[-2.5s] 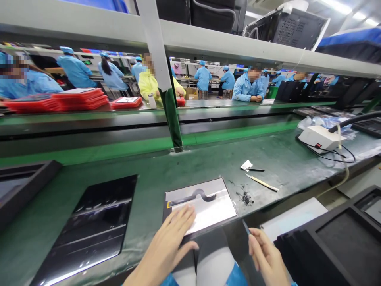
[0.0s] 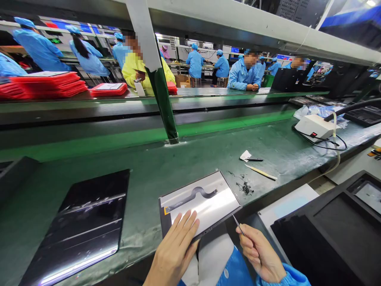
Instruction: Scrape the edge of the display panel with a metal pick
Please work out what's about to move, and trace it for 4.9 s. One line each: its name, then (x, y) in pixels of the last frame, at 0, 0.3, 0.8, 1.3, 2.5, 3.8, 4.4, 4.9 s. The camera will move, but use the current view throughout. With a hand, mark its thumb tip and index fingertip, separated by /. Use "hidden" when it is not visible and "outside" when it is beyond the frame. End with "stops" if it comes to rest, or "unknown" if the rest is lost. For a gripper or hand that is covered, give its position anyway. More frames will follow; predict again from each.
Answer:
thin metal pick: (239, 226) (243, 220) (238, 223) (238, 224) (233, 230) (204, 264) (234, 225) (233, 225)
right hand: (241, 223)/(237, 233) (245, 220)/(241, 228) (239, 229)/(238, 233) (240, 230)/(237, 234) (233, 230)/(233, 242) (212, 258)/(215, 273) (234, 232)/(233, 232) (233, 232)/(231, 235)

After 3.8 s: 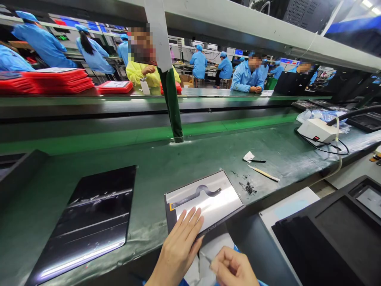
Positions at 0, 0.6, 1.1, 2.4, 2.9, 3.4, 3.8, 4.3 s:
thin metal pick: (208, 259) (237, 224) (236, 224) (221, 244) (207, 260) (204, 264) (240, 210) (226, 224)
right hand: (217, 254)/(218, 269) (237, 230)/(236, 230) (236, 230)/(234, 233) (224, 246)/(227, 261) (207, 263)/(215, 277) (204, 267)/(213, 279) (241, 211)/(246, 222) (227, 224)/(233, 233)

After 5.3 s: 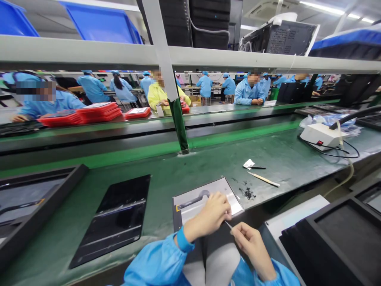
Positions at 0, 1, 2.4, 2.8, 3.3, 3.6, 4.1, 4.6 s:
thin metal pick: (230, 226) (232, 224) (246, 213) (250, 207) (257, 203) (241, 211) (230, 220) (226, 228)
left hand: (228, 213)/(229, 217) (194, 240)/(198, 221) (194, 239)/(199, 221) (194, 239)/(198, 222) (195, 240)/(198, 222) (203, 234)/(203, 221) (219, 214)/(223, 219) (216, 221)/(221, 227)
right hand: (231, 228)/(233, 239) (234, 223)/(231, 234) (246, 214)/(247, 224) (250, 208)/(253, 220) (256, 203)/(261, 215) (243, 212)/(245, 223) (230, 218)/(231, 229) (226, 225)/(228, 238)

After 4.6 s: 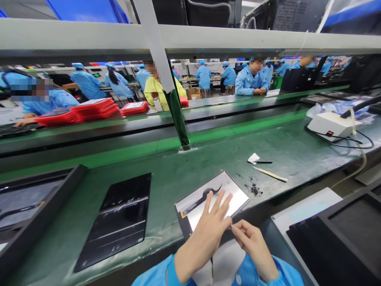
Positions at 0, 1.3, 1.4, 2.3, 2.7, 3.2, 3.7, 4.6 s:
thin metal pick: (232, 226) (236, 226) (237, 226) (241, 225) (241, 225) (241, 222) (240, 221) (243, 207)
left hand: (221, 219)/(227, 225) (209, 240)/(214, 226) stops
right hand: (233, 224)/(235, 236) (239, 224)/(233, 234) (239, 224)/(234, 235) (243, 221)/(238, 233) (244, 221)/(238, 234) (243, 220)/(239, 232) (242, 217)/(238, 229) (244, 206)/(240, 217)

